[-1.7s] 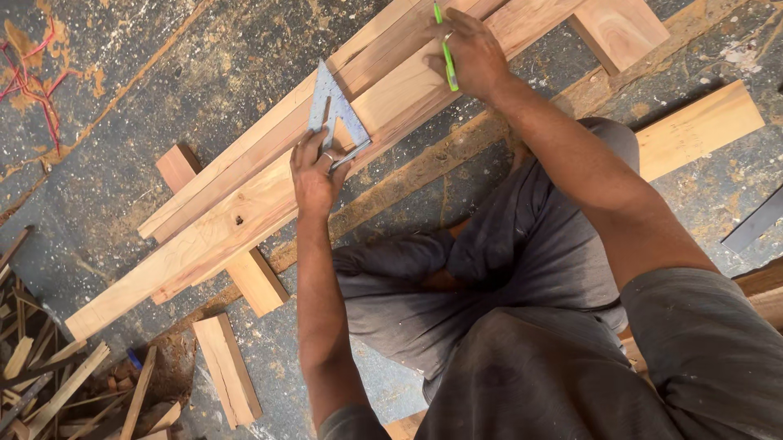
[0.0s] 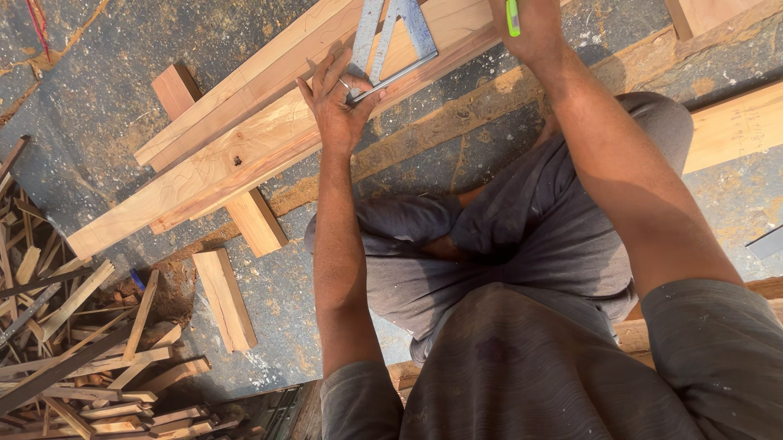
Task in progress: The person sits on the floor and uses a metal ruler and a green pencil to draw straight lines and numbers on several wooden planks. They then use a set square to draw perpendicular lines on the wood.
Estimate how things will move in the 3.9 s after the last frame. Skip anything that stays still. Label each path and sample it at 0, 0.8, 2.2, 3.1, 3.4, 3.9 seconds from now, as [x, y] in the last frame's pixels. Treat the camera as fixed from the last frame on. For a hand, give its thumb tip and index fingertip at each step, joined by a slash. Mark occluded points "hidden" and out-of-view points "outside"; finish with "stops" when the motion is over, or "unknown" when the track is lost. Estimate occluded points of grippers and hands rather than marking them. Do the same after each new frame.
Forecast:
green pencil: [513, 15] [474, 37] [469, 18] [450, 21] [481, 5] outside
right hand: outside/[486, 2] [452, 43]/[452, 45] [464, 8]/[452, 15] [450, 20]/[455, 24] outside outside

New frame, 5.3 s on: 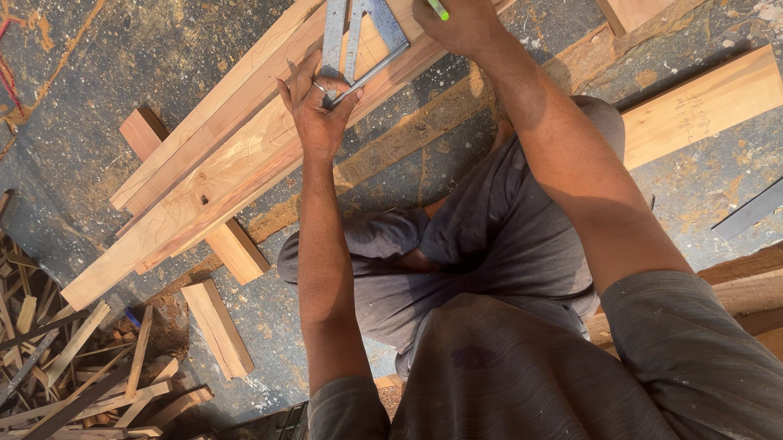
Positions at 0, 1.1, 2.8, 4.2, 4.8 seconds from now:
metal triangular set square: [361, 37] [367, 35] [361, 27] [371, 30] [375, 19]
green pencil: [437, 7] [444, 16] outside outside outside
left hand: [364, 94]/[348, 91] [366, 92]/[350, 89] [369, 88]/[351, 88] [374, 86]/[356, 84] [376, 83]/[358, 80]
right hand: [422, 2]/outside [424, 22]/[425, 22] outside outside outside

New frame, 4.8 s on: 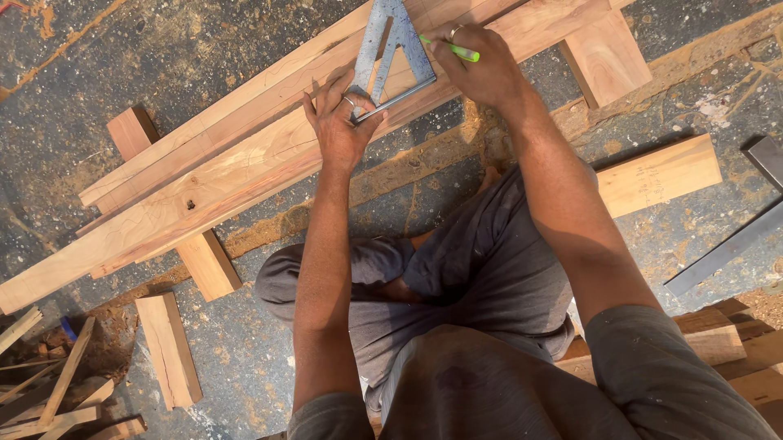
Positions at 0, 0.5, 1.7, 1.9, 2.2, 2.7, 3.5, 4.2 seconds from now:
metal triangular set square: [393, 61] [350, 75] [359, 68] [368, 63] stops
green pencil: [450, 48] [460, 26] [493, 27] [495, 26] [479, 46] [461, 59] stops
long pale wooden plank with knot: [228, 181] [228, 181] [233, 174] [239, 168] [243, 167] [241, 165] stops
left hand: [387, 117]/[371, 112] [348, 137]/[330, 133] [355, 128]/[333, 124] [360, 122]/[341, 118] stops
right hand: [436, 48]/[434, 44] [432, 36]/[446, 17] [463, 69]/[481, 26] [465, 54]/[479, 15] [466, 42]/[447, 41] [446, 58]/[430, 50] [447, 56]/[430, 52] [445, 55]/[432, 59]

